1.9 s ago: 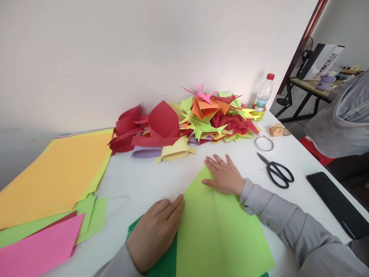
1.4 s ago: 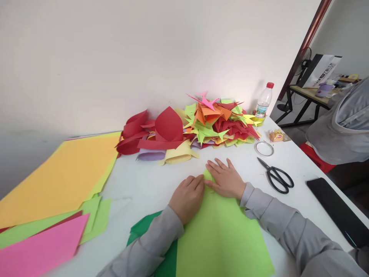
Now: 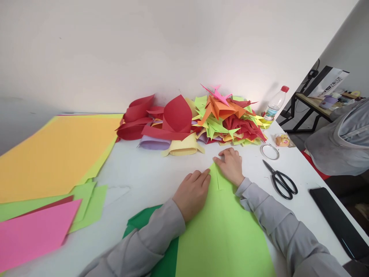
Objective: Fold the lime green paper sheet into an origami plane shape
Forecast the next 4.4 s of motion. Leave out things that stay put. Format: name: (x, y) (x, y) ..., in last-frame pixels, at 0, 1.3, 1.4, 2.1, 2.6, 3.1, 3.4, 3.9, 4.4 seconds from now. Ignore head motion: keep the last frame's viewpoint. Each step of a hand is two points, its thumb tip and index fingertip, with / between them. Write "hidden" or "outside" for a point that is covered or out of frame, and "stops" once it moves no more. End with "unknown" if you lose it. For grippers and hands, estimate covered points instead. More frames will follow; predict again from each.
left hand: (203, 184)/(209, 178) (204, 184)/(209, 179) (204, 184)/(209, 179) (204, 184)/(208, 178) (208, 182)/(211, 176) (190, 191)/(198, 189) (178, 205)/(184, 208) (193, 190)/(194, 196) (211, 174)/(216, 170)

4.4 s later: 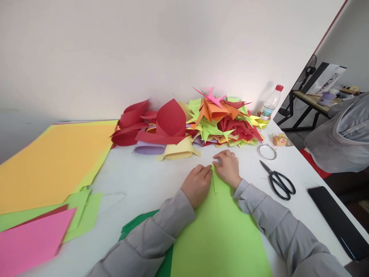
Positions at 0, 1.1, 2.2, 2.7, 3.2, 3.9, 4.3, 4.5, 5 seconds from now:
left hand: (207, 177)/(213, 173) (209, 177)/(214, 171) (207, 177)/(214, 169) (207, 176)/(211, 168) (208, 176)/(214, 167) (207, 175)/(216, 167) (209, 175)/(215, 166) (216, 177)/(217, 165) (220, 185)/(216, 164)
right hand: (214, 162)/(214, 158) (214, 161)/(214, 156) (215, 162)/(215, 156) (220, 165)/(212, 161) (225, 170)/(217, 168) (247, 186)/(242, 190) (247, 183)/(238, 181) (228, 189)/(224, 173) (220, 194)/(220, 172)

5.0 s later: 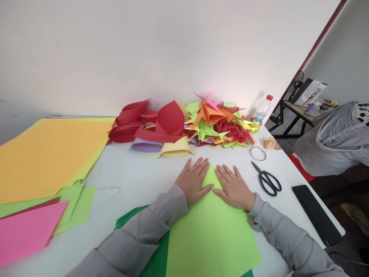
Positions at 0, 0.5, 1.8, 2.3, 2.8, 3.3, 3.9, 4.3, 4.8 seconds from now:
lime green paper sheet: (212, 229) (213, 229) (213, 217) (214, 214) (213, 218) (209, 221) stops
left hand: (213, 183)/(210, 164) (215, 188)/(212, 170) (205, 179)/(206, 177) (206, 179)/(208, 173) (208, 182)/(208, 172) (208, 180)/(206, 167) (208, 180)/(204, 164) (202, 172)/(204, 165) (202, 172)/(204, 164)
right hand: (214, 191)/(214, 171) (214, 189)/(215, 170) (228, 181)/(228, 176) (226, 183)/(227, 178) (226, 185)/(223, 179) (223, 201)/(210, 191) (216, 211)/(210, 187) (217, 204)/(209, 187) (212, 217)/(205, 191)

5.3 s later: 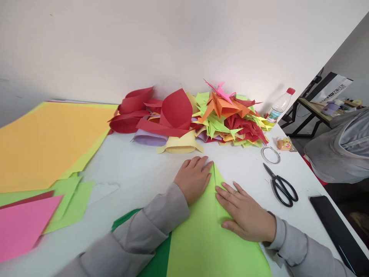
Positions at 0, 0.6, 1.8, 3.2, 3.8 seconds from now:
left hand: (209, 172)/(212, 162) (210, 172)/(212, 162) (217, 184)/(219, 175) (216, 182)/(215, 167) (216, 184)/(214, 167)

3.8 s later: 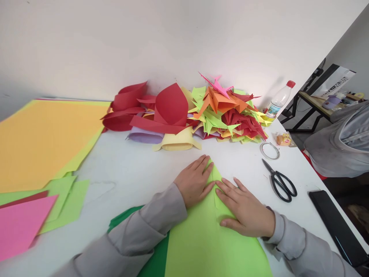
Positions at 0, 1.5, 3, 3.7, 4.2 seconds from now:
left hand: (215, 181)/(213, 164) (214, 182)/(215, 165) (218, 200)/(214, 166) stops

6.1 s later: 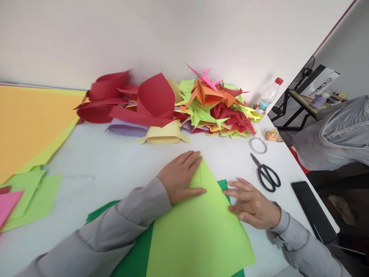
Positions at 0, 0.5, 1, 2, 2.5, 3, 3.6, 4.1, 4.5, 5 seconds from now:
right hand: (237, 219)/(229, 213) (246, 230)/(246, 234) (253, 214)/(244, 223) (198, 184)/(206, 168) (211, 201)/(214, 187) (202, 176)/(203, 162) (200, 163)/(201, 153) (196, 162)/(198, 149) (197, 163)/(199, 149) (194, 165)/(199, 150)

